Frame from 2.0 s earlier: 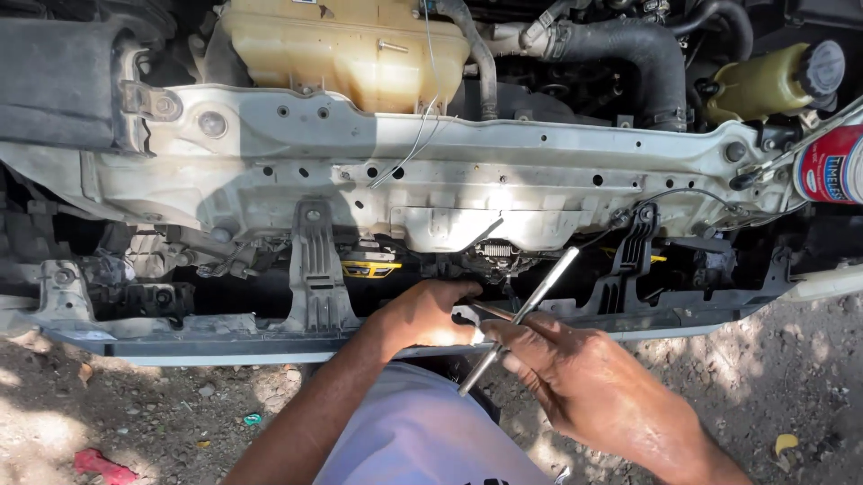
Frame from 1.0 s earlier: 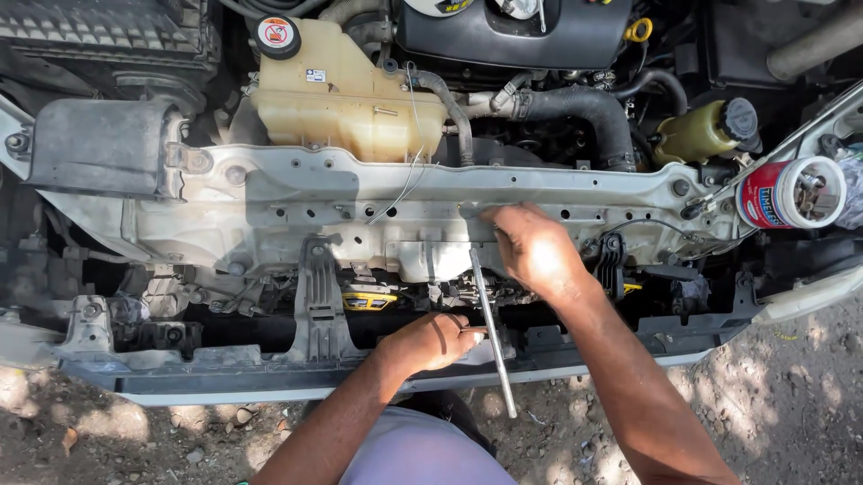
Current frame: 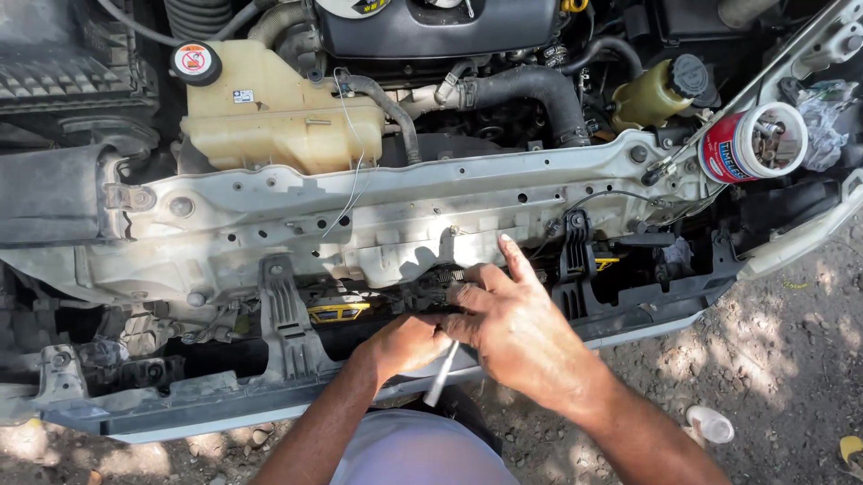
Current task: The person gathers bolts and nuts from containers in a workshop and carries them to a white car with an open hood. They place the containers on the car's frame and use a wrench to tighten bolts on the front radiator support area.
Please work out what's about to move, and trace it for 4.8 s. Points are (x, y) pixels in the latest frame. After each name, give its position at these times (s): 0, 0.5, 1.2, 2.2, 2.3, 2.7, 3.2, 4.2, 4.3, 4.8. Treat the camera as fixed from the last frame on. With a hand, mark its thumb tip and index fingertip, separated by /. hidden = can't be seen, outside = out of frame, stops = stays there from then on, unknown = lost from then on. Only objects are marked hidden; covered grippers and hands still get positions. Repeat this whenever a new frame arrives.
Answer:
metal T-handle socket wrench: (452, 348) (446, 318) (449, 309) (423, 328) (430, 326) (449, 326) (450, 317) (449, 309) (452, 310) (478, 315)
left hand: (452, 329)/(452, 326) (447, 346)/(443, 337) (448, 329)/(446, 330) (439, 331)/(443, 319) (450, 340)/(455, 325) (439, 342)/(435, 335) (448, 328)/(446, 323) (443, 336)/(437, 333) (439, 330)/(438, 329) (452, 342)/(442, 338)
right hand: (466, 335)/(444, 319) (429, 334)/(446, 293) (452, 343)/(438, 292) (451, 320)/(436, 280) (430, 343)/(455, 277) (475, 312)/(441, 323) (465, 330)/(439, 306) (478, 288)/(460, 327) (465, 285)/(447, 311) (494, 285)/(473, 328)

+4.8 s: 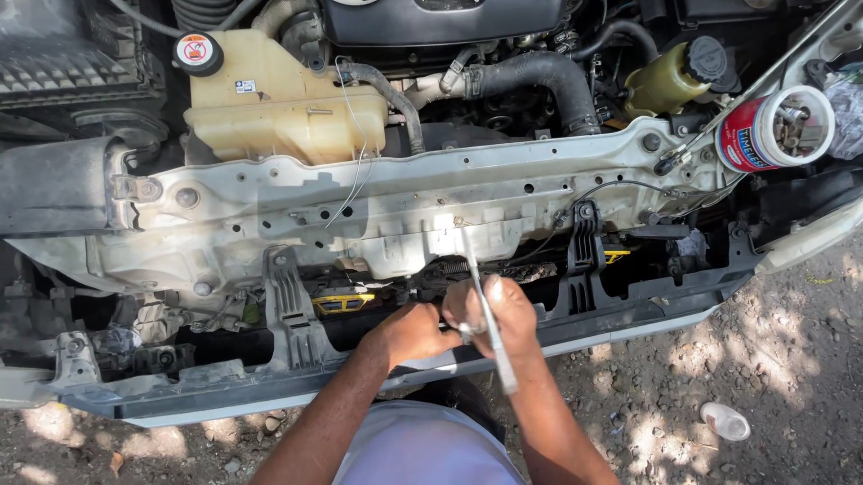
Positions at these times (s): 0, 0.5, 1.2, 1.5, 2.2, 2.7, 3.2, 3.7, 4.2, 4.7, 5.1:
metal T-handle socket wrench: (484, 311) (484, 298) (496, 312) (521, 307) (611, 222) (490, 190) (556, 206) (569, 249) (554, 307) (403, 317) (338, 307)
left hand: (458, 338)/(449, 333) (465, 347)/(433, 343) (466, 345)/(457, 336) (462, 348)/(441, 336) (463, 347)/(439, 337) (466, 345)/(441, 336) (466, 353)/(433, 342) (465, 345)/(431, 322) (396, 341)/(404, 317) (345, 340)/(338, 328) (278, 318)/(275, 298)
right hand: (499, 281)/(477, 324) (488, 312)/(465, 280) (503, 306)/(491, 332) (525, 291)/(506, 322) (625, 221)/(600, 235) (463, 197)/(484, 213) (533, 209)/(542, 229) (551, 250)/(551, 267) (511, 320)/(510, 303) (333, 354)/(323, 334) (285, 323)/(282, 301)

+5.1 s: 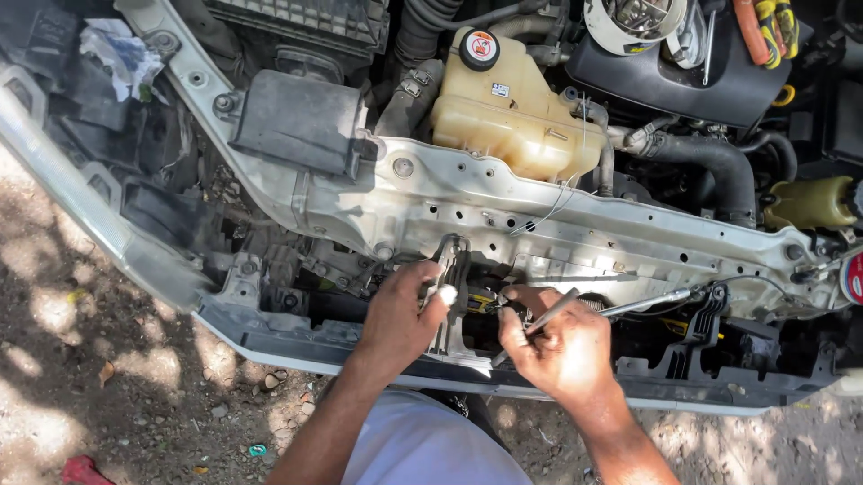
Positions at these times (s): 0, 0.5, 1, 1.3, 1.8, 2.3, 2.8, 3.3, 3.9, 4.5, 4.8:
metal T-handle socket wrench: (573, 315) (550, 336) (553, 292) (555, 275) (549, 246) (549, 247) (546, 240) (548, 239) (556, 247) (553, 231) (552, 241)
left hand: (448, 299)/(445, 279) (448, 291)/(436, 286) (447, 301)/(439, 289) (454, 300)/(438, 295) (458, 301)/(442, 295) (459, 303)/(443, 297) (461, 303)/(444, 294) (462, 303)/(444, 298) (461, 302)/(444, 293) stops
right hand: (505, 312)/(510, 292) (488, 332)/(494, 312) (466, 271)/(476, 251) (466, 260)/(475, 241) (456, 250)/(463, 234) (454, 252)/(471, 236) (453, 248)/(471, 249) (449, 243)/(461, 235) (461, 250)/(472, 238) (462, 251)/(469, 236) (463, 253)/(476, 242)

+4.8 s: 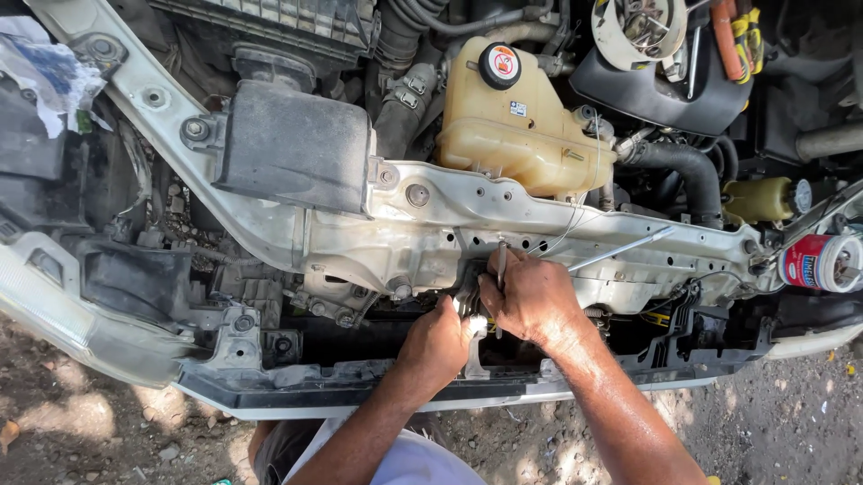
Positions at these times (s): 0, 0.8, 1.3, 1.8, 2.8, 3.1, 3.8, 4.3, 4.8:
metal T-handle socket wrench: (577, 267) (689, 304) (680, 280) (656, 249) (666, 264) (670, 261) (689, 263) (663, 270) (667, 279)
left hand: (474, 322)/(453, 312) (470, 318)/(449, 305) (468, 319)/(447, 303) (470, 322)/(451, 310) (466, 320)/(449, 311) (463, 315)/(442, 299) (485, 315)/(468, 308) (486, 303)/(467, 312) (484, 299)/(465, 310)
right hand: (483, 282)/(495, 269) (767, 234)/(685, 238) (748, 207)/(669, 216) (747, 203)/(658, 206) (617, 241)/(582, 263) (719, 275)/(728, 234) (716, 273)/(711, 225) (673, 237)/(713, 216) (658, 259)/(593, 274)

